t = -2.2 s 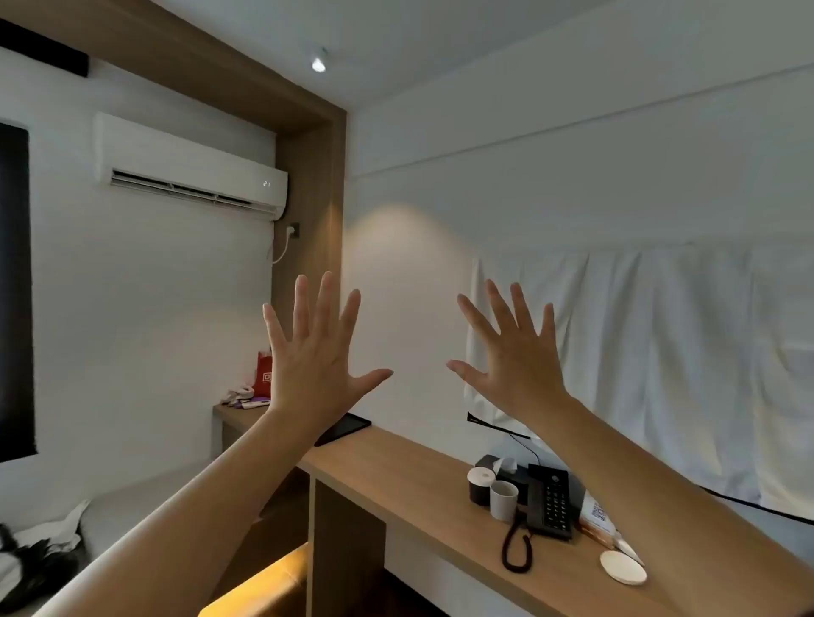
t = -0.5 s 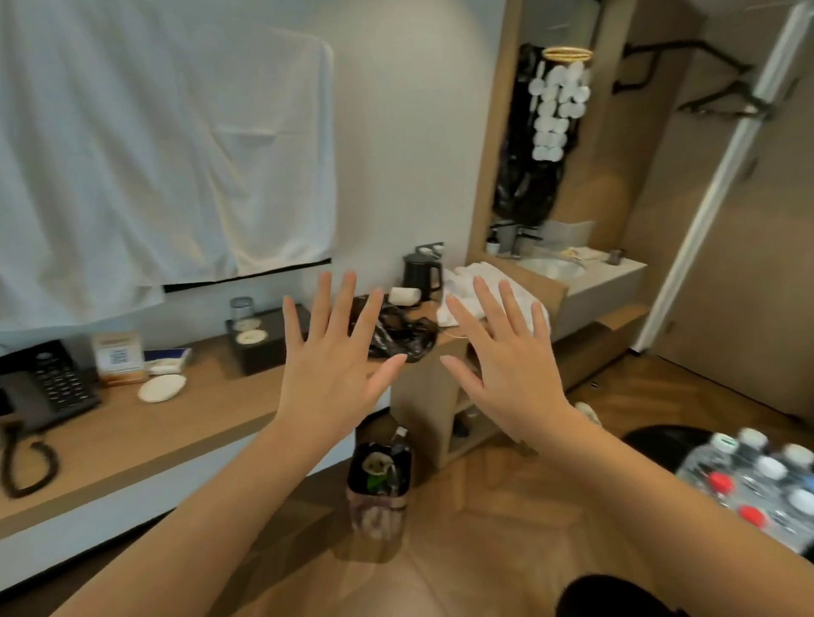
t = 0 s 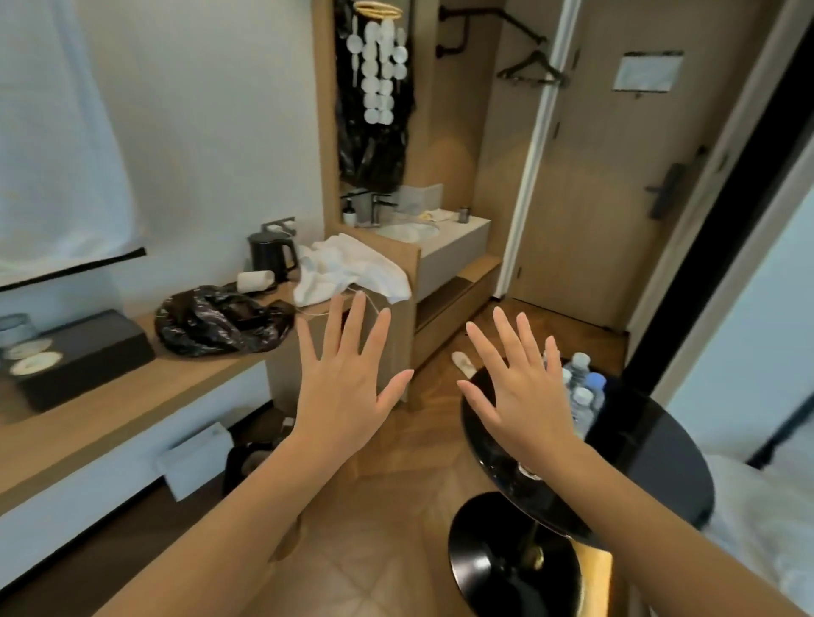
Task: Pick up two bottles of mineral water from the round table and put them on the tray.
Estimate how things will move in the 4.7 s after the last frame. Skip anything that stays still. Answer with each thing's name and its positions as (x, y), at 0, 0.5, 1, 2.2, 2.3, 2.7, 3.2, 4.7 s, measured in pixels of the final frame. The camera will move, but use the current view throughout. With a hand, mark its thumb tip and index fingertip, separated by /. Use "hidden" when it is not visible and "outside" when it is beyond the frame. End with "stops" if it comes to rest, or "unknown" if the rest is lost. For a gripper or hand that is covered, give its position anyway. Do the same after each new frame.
clear ribbed water bottle with white cap: (544, 363) (544, 363) (544, 363) (549, 365) (549, 366) (534, 353) (493, 368) (494, 409)
clear ribbed water bottle with white cap: (576, 371) (576, 371) (576, 371) (565, 376) (565, 377) (583, 376) (605, 413) (592, 461)
left hand: (406, 367)/(381, 315) (485, 354)/(474, 313) (527, 355)/(517, 326) (547, 350)/(542, 349) (548, 351)/(544, 349) (538, 332)/(532, 330) (504, 342)/(499, 340) (512, 417)/(498, 389)
right hand: (461, 376)/(472, 324) (545, 373)/(565, 333) (587, 383)/(607, 352) (573, 362)/(573, 356) (570, 362)/(572, 356) (597, 354)/(600, 354) (618, 377)/(624, 379) (573, 454)/(600, 444)

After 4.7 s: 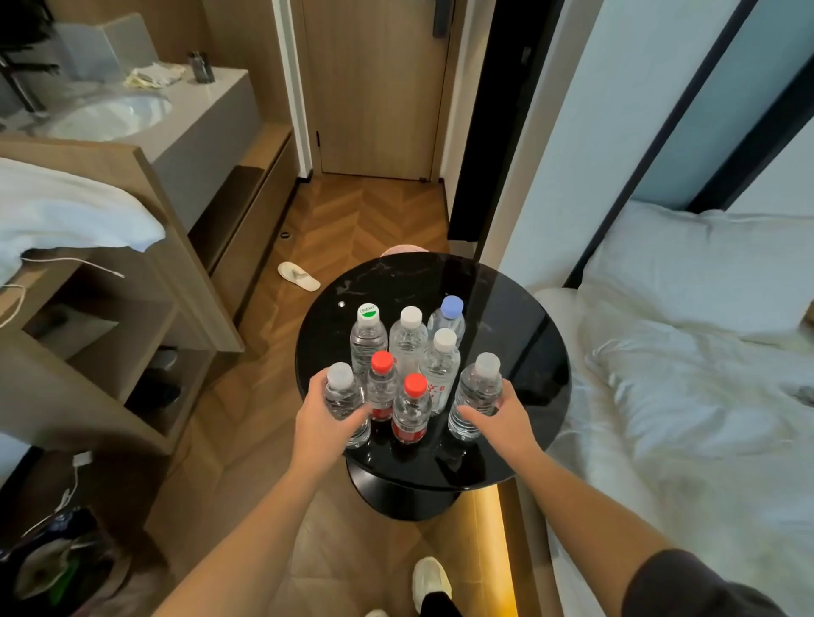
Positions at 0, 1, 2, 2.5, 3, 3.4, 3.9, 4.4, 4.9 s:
clear ribbed water bottle with white cap: (346, 403) (348, 406) (181, 319) outside hidden hidden hidden hidden hidden
clear ribbed water bottle with white cap: (476, 397) (481, 396) (386, 247) (113, 363) hidden hidden hidden hidden hidden
left hand: (373, 407)/(342, 372) (376, 437)/(354, 411) (284, 373)/(206, 336) outside unknown
right hand: (457, 410)/(481, 379) (455, 425)/(476, 396) (357, 330)/(369, 269) (165, 503)/(140, 447) unknown

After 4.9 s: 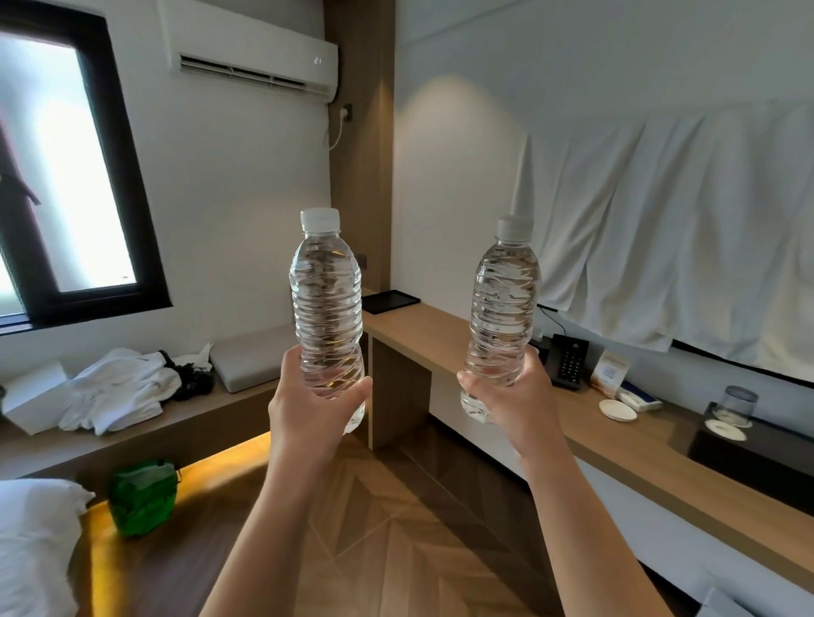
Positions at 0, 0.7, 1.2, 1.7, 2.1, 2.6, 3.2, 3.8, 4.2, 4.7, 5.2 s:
clear ribbed water bottle with white cap: (328, 315) (339, 278) (339, 276) (314, 246) (313, 247) (331, 241) (337, 242) (343, 249) (355, 255) (369, 272) (370, 288)
clear ribbed water bottle with white cap: (501, 318) (469, 277) (440, 271) (399, 256) (387, 254) (386, 242) (384, 243) (380, 253) (388, 262) (392, 283) (388, 294)
left hand: (366, 377)/(314, 341) (372, 319)/(333, 301) (366, 307)/(339, 296) (331, 274)/(316, 258) (331, 268)/(315, 257) (345, 258)/(331, 250) (347, 256)/(335, 248) (349, 259)/(341, 252) (360, 265)/(356, 259) (370, 283)/(369, 274) (367, 297)/(369, 293)
right hand: (456, 377)/(489, 342) (435, 316)/(460, 298) (410, 297)/(431, 286) (371, 275)/(392, 262) (365, 273)/(379, 259) (369, 256)/(385, 249) (368, 255)/(380, 248) (364, 262)/(373, 254) (373, 269)/(383, 263) (378, 285)/(388, 284) (375, 296)/(385, 295)

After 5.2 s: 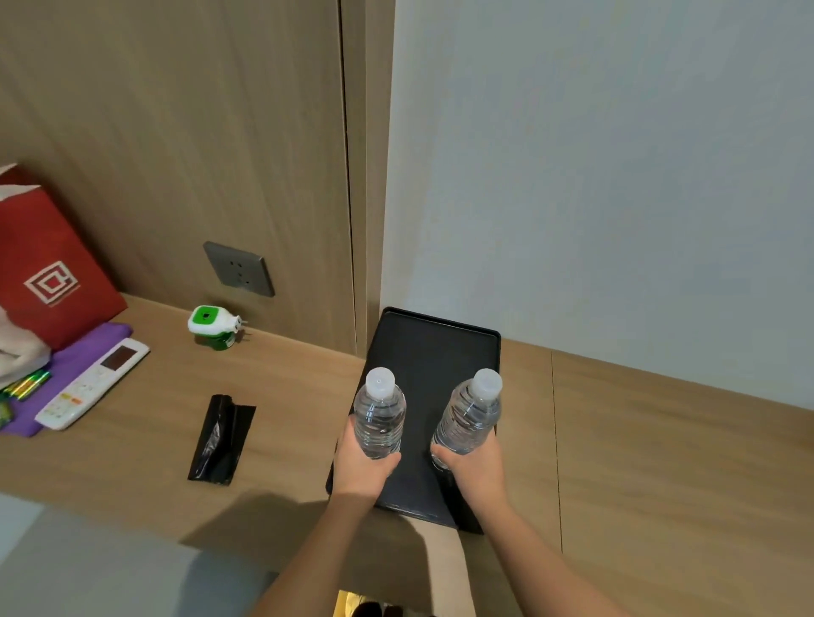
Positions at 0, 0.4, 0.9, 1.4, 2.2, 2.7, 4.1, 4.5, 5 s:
clear ribbed water bottle with white cap: (379, 415) (386, 424) (389, 402) (406, 329) (407, 322) (407, 322) hidden hidden hidden
clear ribbed water bottle with white cap: (467, 417) (460, 426) (458, 406) (454, 338) (452, 330) (452, 330) hidden hidden hidden
left hand: (397, 460)/(376, 422) (401, 461)/(383, 422) (397, 442)/(383, 411) (412, 367)/(391, 344) (413, 411)/(375, 348) (483, 485)/(448, 396) outside unknown
right hand: (432, 451)/(457, 421) (425, 457)/(448, 431) (427, 443)/(451, 415) (430, 371)/(450, 354) (440, 424)/(474, 356) (529, 514)/(584, 445) unknown

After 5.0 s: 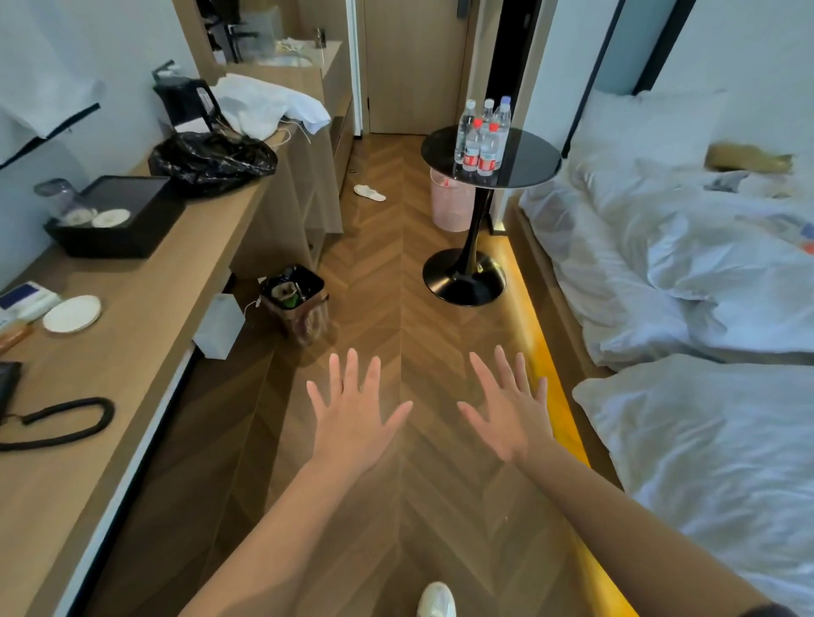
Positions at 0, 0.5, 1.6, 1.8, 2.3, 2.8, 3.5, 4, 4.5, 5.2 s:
green-label water bottle with white and green cap: (464, 131) (464, 131) (464, 131) (464, 131) (464, 131) (464, 131) (459, 135) (463, 149) (456, 164) (457, 172)
blue-label water bottle with blue cap: (502, 120) (502, 120) (502, 120) (502, 120) (502, 120) (502, 120) (516, 131) (517, 143) (516, 159) (516, 166)
left hand: (405, 397)/(372, 353) (435, 298)/(405, 271) (455, 177)/(435, 166) (460, 162)/(441, 152) (465, 138)/(451, 128) (473, 110)/(467, 96) (465, 112)/(462, 107) (471, 126)/(468, 119) (476, 155)/(459, 142) (478, 164)/(464, 157)
right hand: (458, 394)/(475, 350) (484, 308)/(497, 278) (492, 180)/(499, 165) (501, 160)/(506, 145) (511, 137)/(518, 125) (509, 95)/(509, 87) (519, 111)/(519, 107) (522, 120)/(521, 116) (511, 158)/(516, 148) (508, 165)/(515, 157)

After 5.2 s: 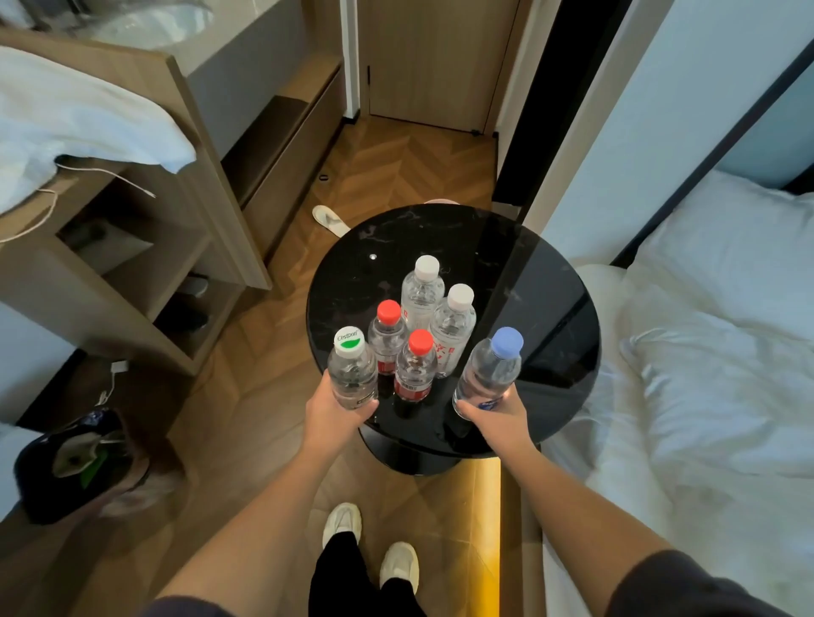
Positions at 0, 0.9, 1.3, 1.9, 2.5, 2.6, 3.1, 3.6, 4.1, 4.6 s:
green-label water bottle with white and green cap: (352, 369) (1, 562) outside hidden hidden hidden hidden hidden hidden hidden
blue-label water bottle with blue cap: (488, 374) (224, 418) outside hidden hidden hidden hidden hidden hidden hidden
left hand: (378, 402)/(355, 370) outside/(3, 591) unknown
right hand: (455, 403)/(481, 374) (208, 499)/(209, 451) outside unknown

